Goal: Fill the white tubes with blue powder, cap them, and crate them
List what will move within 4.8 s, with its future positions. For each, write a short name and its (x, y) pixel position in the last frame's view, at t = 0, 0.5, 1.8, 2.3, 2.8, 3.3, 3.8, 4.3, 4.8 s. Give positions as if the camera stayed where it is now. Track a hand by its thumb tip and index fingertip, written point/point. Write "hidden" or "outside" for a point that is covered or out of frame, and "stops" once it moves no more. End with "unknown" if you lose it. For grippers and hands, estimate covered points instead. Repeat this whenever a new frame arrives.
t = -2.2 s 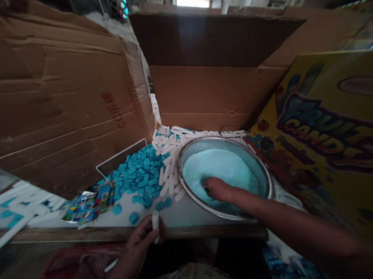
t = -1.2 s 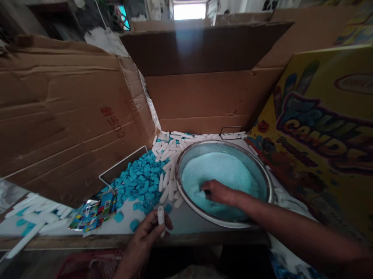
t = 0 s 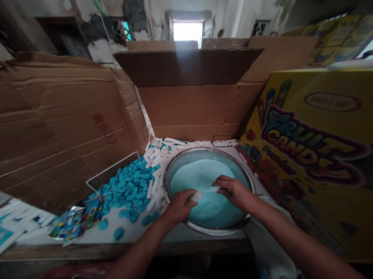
white tube: (195, 196) (195, 198) (194, 198) (196, 197) (171, 186) (111, 216) (134, 231) (141, 235) (151, 241)
small translucent scoop: (210, 190) (204, 187) (205, 187) (205, 188) (201, 206) (202, 203) stops
blue cap: hidden hidden hidden hidden hidden hidden (143, 223) (145, 228) (153, 239)
left hand: (196, 203)/(199, 200) (195, 203)/(197, 204) (194, 204)/(196, 202) (194, 204)/(197, 201) (175, 194)/(176, 184) (115, 218)/(117, 210) (134, 237)/(141, 226) (139, 243)/(147, 232) (148, 249)/(154, 237)
right hand: (218, 189)/(211, 189) (212, 184)/(204, 189) (211, 184)/(203, 190) (211, 184)/(203, 189) (193, 220)/(189, 215) (148, 219)/(143, 222) (141, 228)/(142, 220) (142, 231)/(147, 225) (146, 237)/(153, 238)

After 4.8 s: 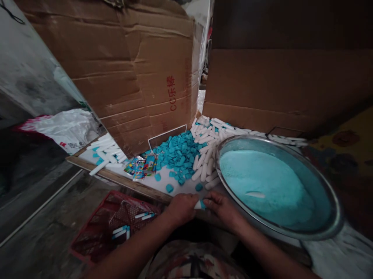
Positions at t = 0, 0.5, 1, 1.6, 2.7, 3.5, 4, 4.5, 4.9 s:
white tube: (197, 205) (197, 208) (148, 195) (167, 203) (182, 208) (143, 206) (146, 200) (152, 206) (144, 206)
blue cap: (202, 205) (201, 207) (152, 187) (172, 198) (187, 207) (146, 196) (149, 188) (155, 194) (147, 195)
blue cap: hidden hidden hidden (183, 192) (193, 204) (156, 177) hidden hidden hidden
blue cap: hidden hidden hidden hidden hidden hidden (159, 192) (172, 192) (176, 187)
left hand: (194, 210)/(198, 203) (193, 210)/(198, 208) (155, 192)/(154, 196) (167, 204)/(170, 206) (176, 210)/(181, 207) (154, 205)/(152, 200) (156, 197)/(154, 200) (161, 203)/(162, 200) (151, 201)/(155, 198)

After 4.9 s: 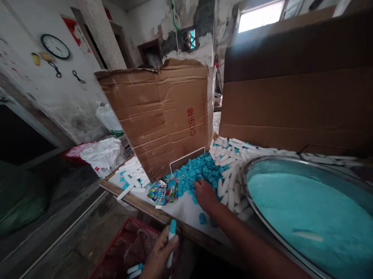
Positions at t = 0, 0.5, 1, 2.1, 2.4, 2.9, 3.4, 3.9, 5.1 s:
white tube: (171, 241) (176, 239) (171, 233) (185, 243) (199, 251) (198, 263) hidden hidden hidden
blue cap: (173, 226) (178, 225) (172, 218) (189, 234) (206, 244) (204, 259) hidden hidden hidden
blue cap: hidden hidden hidden hidden hidden hidden hidden (235, 228) (249, 250)
left hand: (178, 235)/(180, 231) (183, 233)/(185, 228) (181, 225)/(179, 230) (193, 245)/(195, 237) (209, 261)/(211, 256) (206, 275)/(208, 267) (209, 238)/(210, 231) (233, 233)/(235, 228) (232, 224)/(233, 222)
right hand: (197, 190)/(193, 187) (205, 198)/(200, 195) (190, 200)/(189, 203) (205, 223)/(205, 223) (210, 241)/(211, 243) (207, 266)/(206, 265) (247, 231)/(238, 228) (237, 235)/(235, 230) (249, 238)/(246, 220)

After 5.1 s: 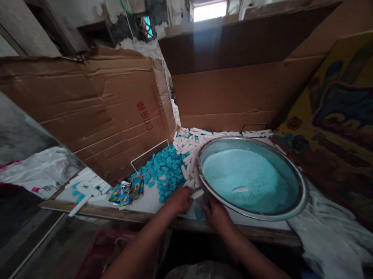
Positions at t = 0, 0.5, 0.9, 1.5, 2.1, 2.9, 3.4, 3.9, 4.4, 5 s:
small translucent scoop: (241, 189) (241, 189) (241, 189) (243, 196) (242, 199) (224, 187) (222, 187) (238, 181) (253, 178) (246, 177)
white tube: (197, 195) (194, 203) (196, 200) (195, 201) (193, 202) (190, 202) (191, 203) (223, 182) (235, 184) (235, 185)
left hand: (190, 201)/(192, 199) (195, 205)/(197, 200) (200, 205)/(199, 199) (201, 206)/(199, 202) (199, 208)/(197, 205) (196, 207)/(194, 207) (196, 208)/(194, 206) (227, 187)/(227, 184) (237, 190)/(237, 189) (236, 191)/(236, 191)
right hand: (203, 206)/(202, 194) (201, 209)/(193, 201) (248, 185)/(244, 190) (254, 197)/(245, 198) (255, 201)/(248, 204) (230, 189)/(224, 188) (230, 191)/(226, 194) (245, 184)/(237, 183) (262, 178)/(254, 179) (255, 172)/(243, 177)

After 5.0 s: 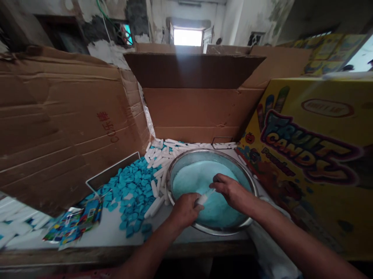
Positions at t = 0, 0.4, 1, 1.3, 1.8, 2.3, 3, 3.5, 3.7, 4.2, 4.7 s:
small translucent scoop: (210, 191) (209, 190) (209, 191) (208, 191) (216, 193) (203, 213) (207, 205) stops
white tube: (202, 200) (201, 200) (200, 201) (201, 200) (201, 201) (168, 184) (142, 242) (146, 256) (151, 254) (147, 256) (102, 261)
blue cap: (166, 239) (166, 239) (166, 239) (166, 239) (166, 239) (166, 239) (156, 235) (154, 248) (155, 250) (149, 254) (111, 248)
left hand: (202, 206)/(203, 206) (202, 206)/(202, 206) (201, 206)/(202, 204) (201, 207)/(202, 204) (201, 208)/(206, 197) (173, 191)/(174, 180) (143, 252)/(148, 239) (151, 264)/(151, 260) (149, 261)/(151, 255) (136, 265)/(145, 259) (114, 253)/(111, 262)
right hand: (217, 187)/(208, 192) (217, 187)/(207, 192) (214, 187)/(206, 192) (215, 187)/(206, 191) (223, 189)/(214, 187) (198, 218)/(191, 215) (155, 233)/(155, 236) (150, 248)/(155, 250) (149, 251)/(156, 251) (143, 255)/(149, 252) (152, 218)/(146, 222)

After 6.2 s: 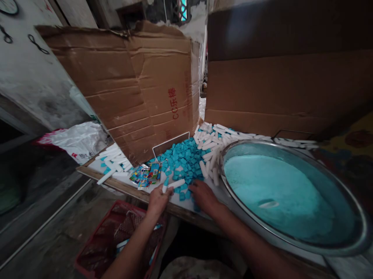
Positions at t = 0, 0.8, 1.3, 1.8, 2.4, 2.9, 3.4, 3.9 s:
white tube: (165, 188) (179, 200) (185, 204) (173, 200) (168, 200) (172, 201) (171, 200) (167, 203)
blue cap: (167, 181) (181, 191) (189, 197) (176, 192) (170, 188) (175, 191) (173, 188) (169, 191)
blue cap: hidden (193, 193) (197, 201) hidden hidden hidden hidden hidden
left hand: (171, 187)/(171, 193) (193, 200)/(194, 203) (193, 203)/(194, 207) (183, 199)/(183, 197) (177, 198)/(174, 198) (180, 202)/(178, 201) (178, 199)/(178, 201) (175, 201)/(174, 203)
right hand: (195, 192)/(190, 193) (197, 196)/(193, 190) (196, 207)/(193, 204) (206, 198)/(202, 195) (191, 193)/(185, 188) (194, 192)/(191, 189) (199, 182)/(193, 183) (189, 177)/(185, 174)

